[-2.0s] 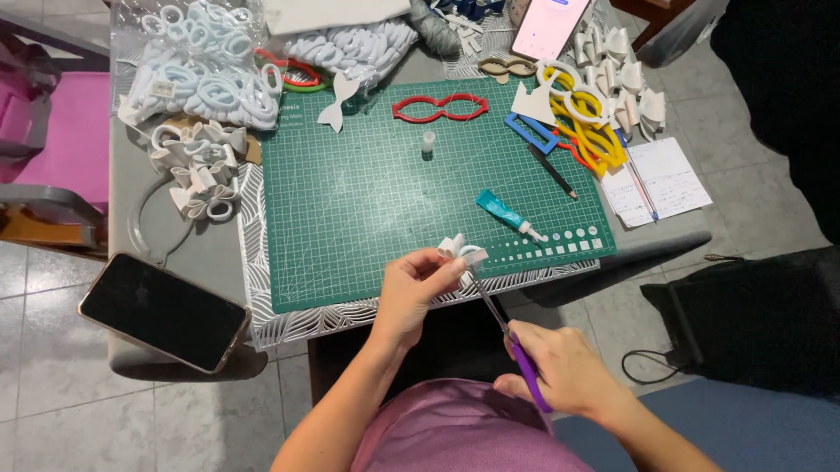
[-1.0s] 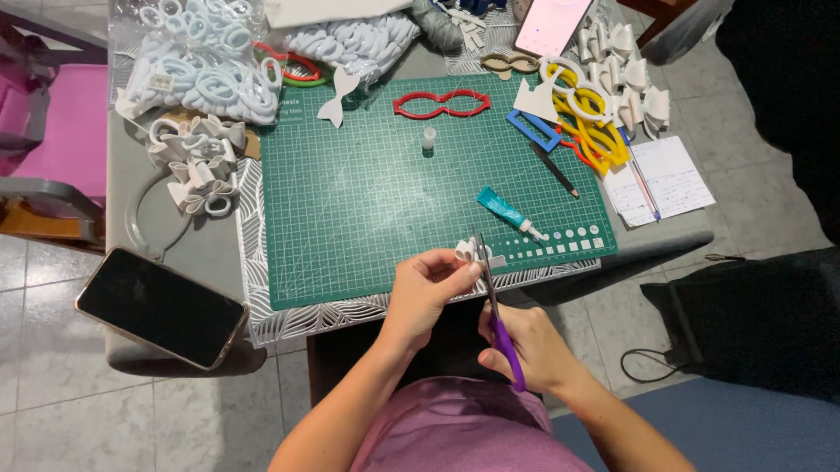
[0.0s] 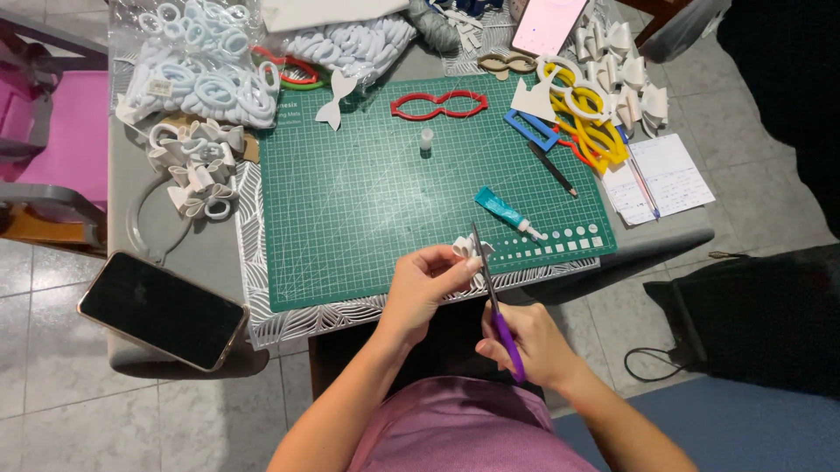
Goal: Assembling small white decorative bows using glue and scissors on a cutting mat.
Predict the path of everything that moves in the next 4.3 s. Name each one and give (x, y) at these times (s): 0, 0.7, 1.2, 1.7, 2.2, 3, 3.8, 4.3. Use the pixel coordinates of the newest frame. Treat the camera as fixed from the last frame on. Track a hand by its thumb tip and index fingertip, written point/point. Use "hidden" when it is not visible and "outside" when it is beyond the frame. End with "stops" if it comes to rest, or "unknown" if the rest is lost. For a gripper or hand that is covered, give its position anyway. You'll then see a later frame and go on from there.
white bow with hair tie: (470, 252) (440, 250) (435, 270) (398, 287) (401, 284) (430, 270) (442, 284) (437, 275)
purple-handled scissors: (496, 313) (569, 211) (564, 206) stops
left hand: (476, 263)/(466, 265) (446, 254)/(437, 253) (448, 280)/(437, 268) (406, 293)/(405, 282) (407, 290)/(407, 278) (440, 280)/(432, 265) (455, 296)/(446, 280) (449, 282)/(442, 268)
right hand: (475, 343)/(497, 346) (589, 241)/(583, 214) (505, 268)/(503, 261) (464, 310)/(461, 299) (477, 55)/(477, 45) (442, 257)/(441, 255) (453, 291)/(457, 285) (452, 284)/(450, 282)

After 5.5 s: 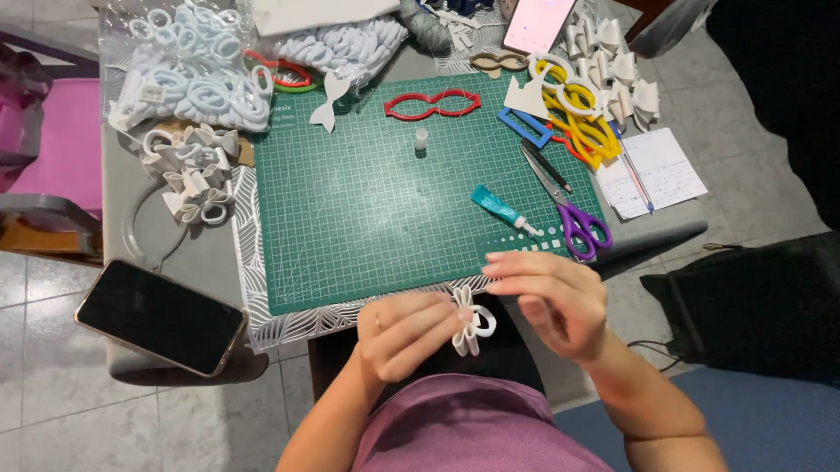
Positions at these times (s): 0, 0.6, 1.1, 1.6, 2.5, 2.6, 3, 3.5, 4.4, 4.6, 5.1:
white bow with hair tie: (471, 321) (474, 347) (466, 344) (463, 329) (466, 333) (466, 333) (470, 337) (473, 342) (477, 343) stops
teal glue tube: (503, 210) (503, 210) (499, 211) (538, 231) (524, 280) (524, 280) (521, 282) (526, 291) (536, 294) stops
left hand: (453, 320)/(467, 314) (461, 351)/(475, 347) (454, 341)/(465, 343) (453, 331)/(464, 331) (450, 331)/(467, 329) (451, 335)/(467, 330) (455, 335)/(471, 334) (454, 347)/(472, 341) (461, 345)/(476, 343) stops
right hand: (521, 300)/(489, 288) (495, 236)/(503, 211) (504, 219)/(507, 206) (556, 217)/(541, 219) (535, 275)/(525, 272) (535, 275)/(526, 274) (529, 280)/(525, 273) (534, 287)/(528, 281) (544, 294)/(538, 287) stops

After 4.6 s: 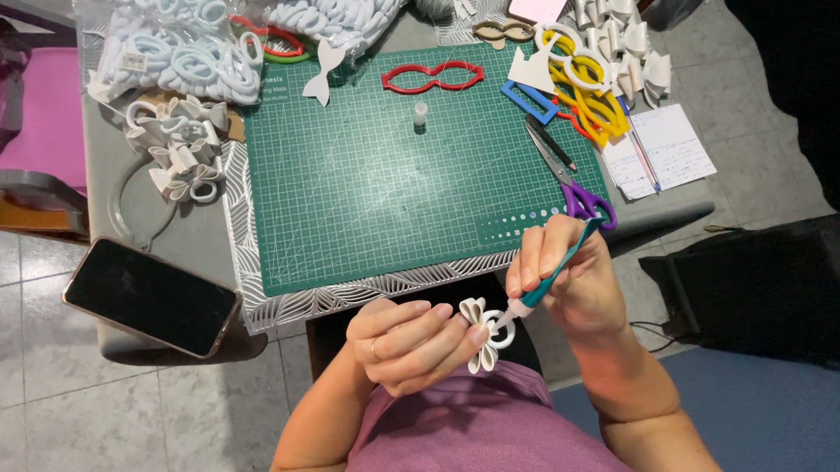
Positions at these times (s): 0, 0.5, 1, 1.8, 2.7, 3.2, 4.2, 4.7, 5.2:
white bow with hair tie: (483, 333) (484, 335) (485, 336) (416, 244) (432, 275) (432, 279) (432, 279) (430, 277) (423, 263)
teal glue tube: (547, 281) (547, 278) (547, 275) (475, 200) stops
left hand: (467, 335)/(483, 334) (470, 338)/(483, 337) (471, 341)/(485, 337) (427, 248)/(418, 238) (450, 278)/(447, 273) (450, 280)/(451, 274) (454, 283)/(454, 268) (447, 286)/(454, 271) (437, 270)/(446, 259)
right hand: (557, 282)/(546, 274) (561, 278)/(548, 269) (560, 274)/(549, 266) (480, 180)/(480, 174) (457, 288)/(467, 269) (454, 284)/(465, 281) (453, 285)/(461, 288) (451, 291)/(457, 290) (449, 276)/(454, 274)

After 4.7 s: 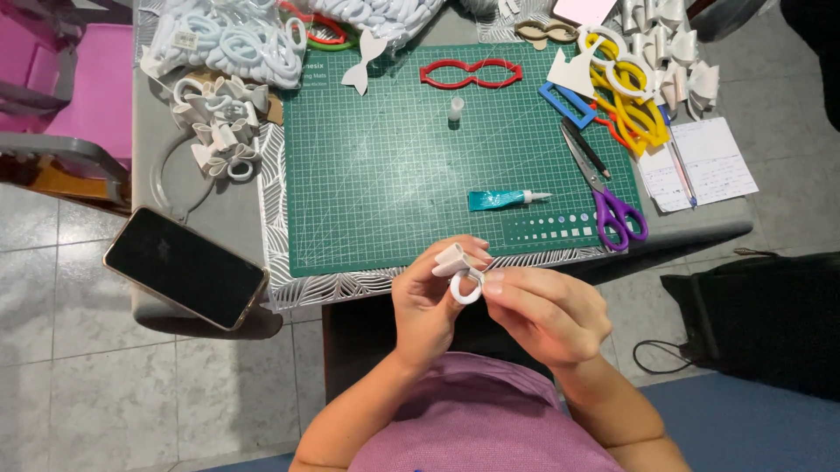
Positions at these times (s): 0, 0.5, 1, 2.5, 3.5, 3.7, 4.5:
white bow with hair tie: (459, 271) (452, 257) (430, 211) (430, 214) (432, 214) stops
left hand: (475, 281)/(483, 267) (466, 265)/(474, 255) (435, 218)/(442, 206) (448, 220)/(445, 205) stops
right hand: (480, 287)/(486, 286) (478, 272)/(483, 271) (547, 22)/(542, 19) (451, 214)/(469, 207) (445, 213)/(476, 233) (445, 211)/(474, 230) (452, 214)/(476, 234)

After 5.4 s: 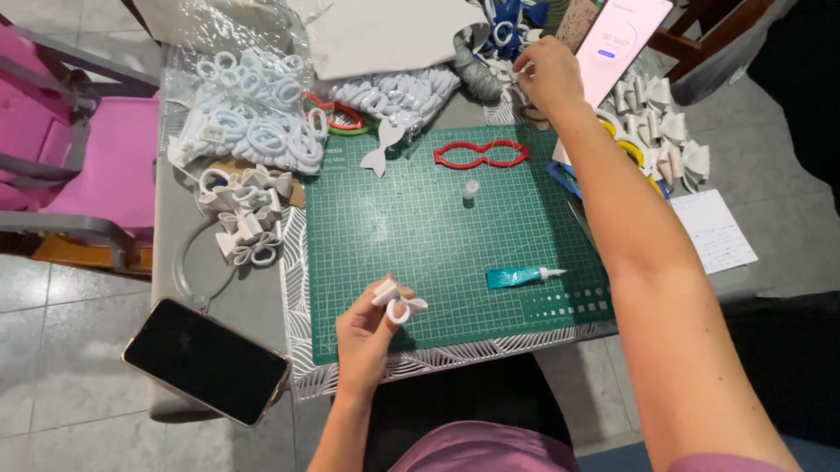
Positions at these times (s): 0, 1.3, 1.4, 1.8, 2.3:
white bow with hair tie: (396, 303) (405, 299) (407, 300) (403, 296) (454, 310)
flat white bow cutout: (382, 148) (351, 155) stops
left hand: (402, 306)/(404, 292) (412, 302)/(411, 292) (414, 304)/(413, 294) (411, 302)/(412, 291) (458, 310)/(461, 291)
right hand: (524, 69)/(515, 69) (384, 150)/(374, 151) (407, 133)/(400, 123) (532, 271)/(524, 239) (482, 305)/(473, 291)

